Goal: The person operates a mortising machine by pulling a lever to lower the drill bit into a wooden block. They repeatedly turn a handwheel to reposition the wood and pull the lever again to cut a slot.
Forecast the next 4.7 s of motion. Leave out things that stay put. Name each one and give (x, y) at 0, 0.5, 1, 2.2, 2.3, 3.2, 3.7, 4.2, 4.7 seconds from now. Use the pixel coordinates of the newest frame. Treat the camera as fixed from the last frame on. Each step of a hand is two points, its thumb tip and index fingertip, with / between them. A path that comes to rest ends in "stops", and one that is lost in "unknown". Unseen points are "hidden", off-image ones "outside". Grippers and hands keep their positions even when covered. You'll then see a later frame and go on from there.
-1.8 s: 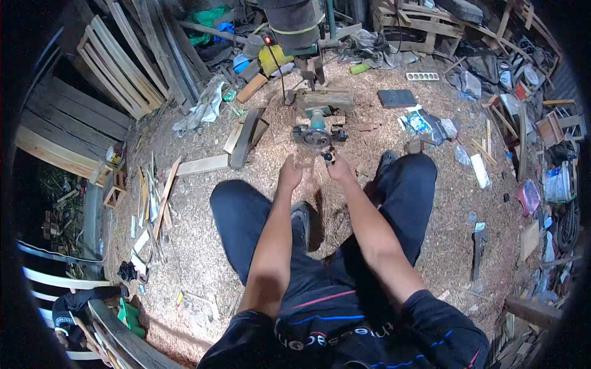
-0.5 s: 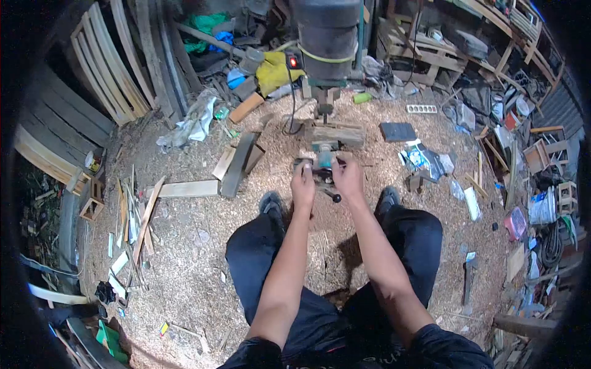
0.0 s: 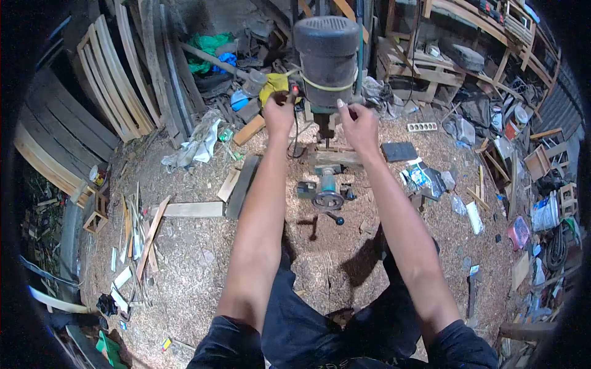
left hand: (295, 92)/(285, 97) (304, 159)/(302, 163) (318, 180)/(321, 190) (319, 178)/(319, 181) (322, 184)/(324, 189) (320, 180)/(329, 180) (309, 155)/(308, 156) (313, 158)/(315, 157) (318, 159)/(320, 159)
right hand: (341, 104)/(345, 113) (351, 175)/(356, 177) (330, 186)/(334, 192) (341, 194)/(341, 196) (340, 195)/(335, 199) (351, 209)/(358, 212) (360, 152)/(368, 154) (368, 152)/(370, 152) (375, 153)/(376, 152)

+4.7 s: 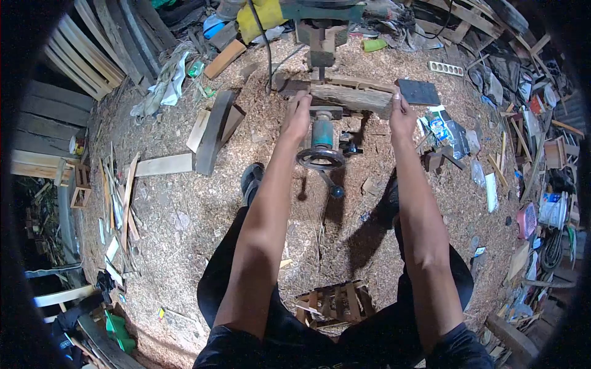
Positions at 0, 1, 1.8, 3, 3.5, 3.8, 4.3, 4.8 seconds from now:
left hand: (307, 97)/(311, 96) (296, 133)/(296, 129) (286, 139)/(282, 142) (303, 119)/(303, 117) (311, 121)/(308, 119) (289, 130)/(295, 127) (316, 119)/(312, 120) (295, 129)/(303, 137)
right hand: (396, 95)/(397, 92) (334, 149)/(342, 141) (358, 163)/(353, 143) (342, 131)/(340, 131) (347, 133)/(347, 128) (320, 128)/(331, 120) (343, 127)/(346, 119) (342, 122)/(336, 118)

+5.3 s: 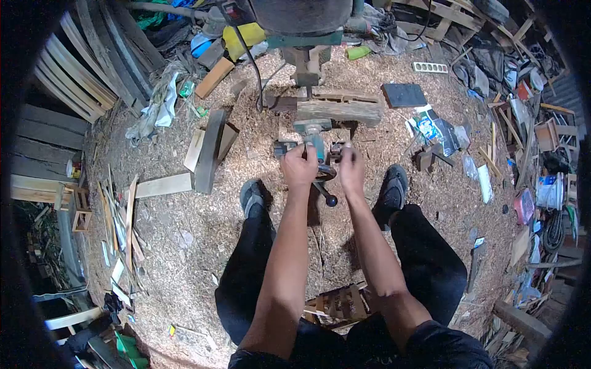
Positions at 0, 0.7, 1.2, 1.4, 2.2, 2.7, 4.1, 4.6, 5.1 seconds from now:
right hand: (347, 146)/(342, 155) (348, 156)/(358, 155) (352, 157)/(355, 156) (354, 155)/(349, 159) (344, 154)/(341, 160) (347, 157)/(357, 156) (355, 151)/(344, 159) (356, 154)/(347, 160) (359, 160)/(354, 166)

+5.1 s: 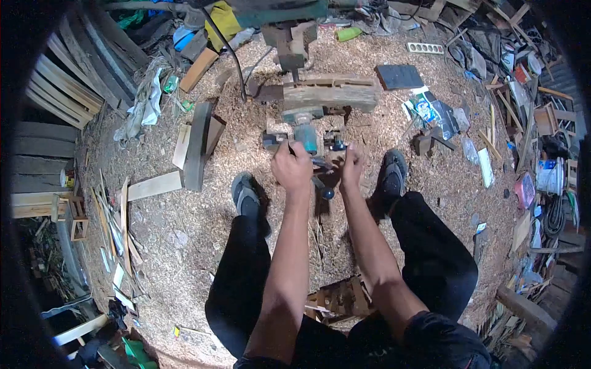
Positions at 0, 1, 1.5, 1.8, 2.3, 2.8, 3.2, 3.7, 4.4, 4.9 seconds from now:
right hand: (354, 147)/(349, 153) (350, 148)/(343, 157) (355, 146)/(353, 150) (352, 145)/(352, 150) (344, 143)/(351, 145) (348, 139)/(337, 146) (344, 141)/(351, 141) (353, 140)/(345, 148) (349, 141)/(339, 152) (345, 141)/(347, 151)

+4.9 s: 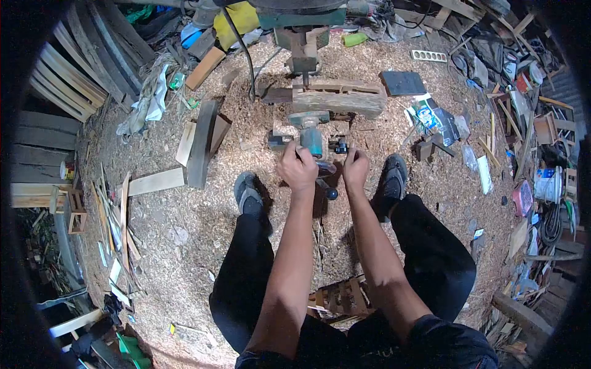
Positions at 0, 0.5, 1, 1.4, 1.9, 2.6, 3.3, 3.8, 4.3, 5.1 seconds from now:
large metal handwheel: (316, 165) (316, 166) (316, 165) (315, 166) (316, 166) (315, 168) (314, 167) (315, 168) (315, 168) (313, 181)
left hand: (299, 147)/(299, 146) (300, 148)/(300, 146) (299, 146)/(299, 150) (299, 148)/(300, 150) (299, 148)/(300, 149) (299, 149)/(299, 153) (301, 149)/(299, 151) (300, 148)/(300, 151) (301, 148)/(301, 150) (291, 170)/(286, 164)
right hand: (350, 144)/(351, 154) (345, 147)/(351, 153) (346, 146)/(348, 154) (340, 147)/(347, 147) (345, 145)/(344, 150) (340, 146)/(345, 153) (333, 150)/(348, 153) (347, 141)/(352, 148) (353, 146)/(333, 156) (362, 149)/(367, 141)

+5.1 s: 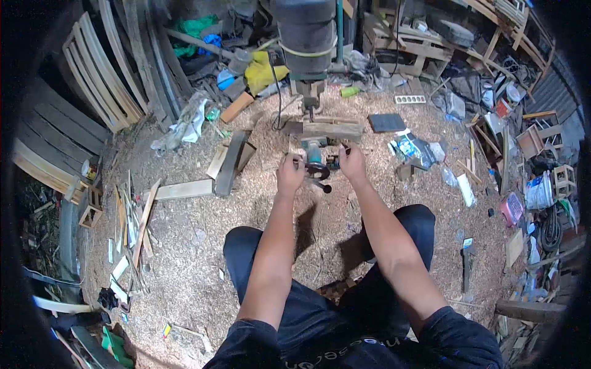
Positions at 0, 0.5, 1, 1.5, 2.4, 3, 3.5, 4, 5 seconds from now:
long teal lever: (340, 30) (340, 30) (340, 30) (340, 30) (340, 30) (340, 30) (340, 30) outside (346, 19)
left hand: (301, 161)/(297, 158) (296, 156)/(292, 152) (305, 153)/(304, 158) (297, 162)/(302, 167) (273, 82)/(266, 83) (272, 60)/(256, 63) (274, 40)/(260, 45) outside outside
right hand: (342, 148)/(346, 145) (339, 140)/(342, 137) (320, 158)/(324, 165) (311, 156)/(315, 161) (308, 77)/(318, 70) (311, 62)/(320, 56) (323, 50)/(331, 44) outside outside

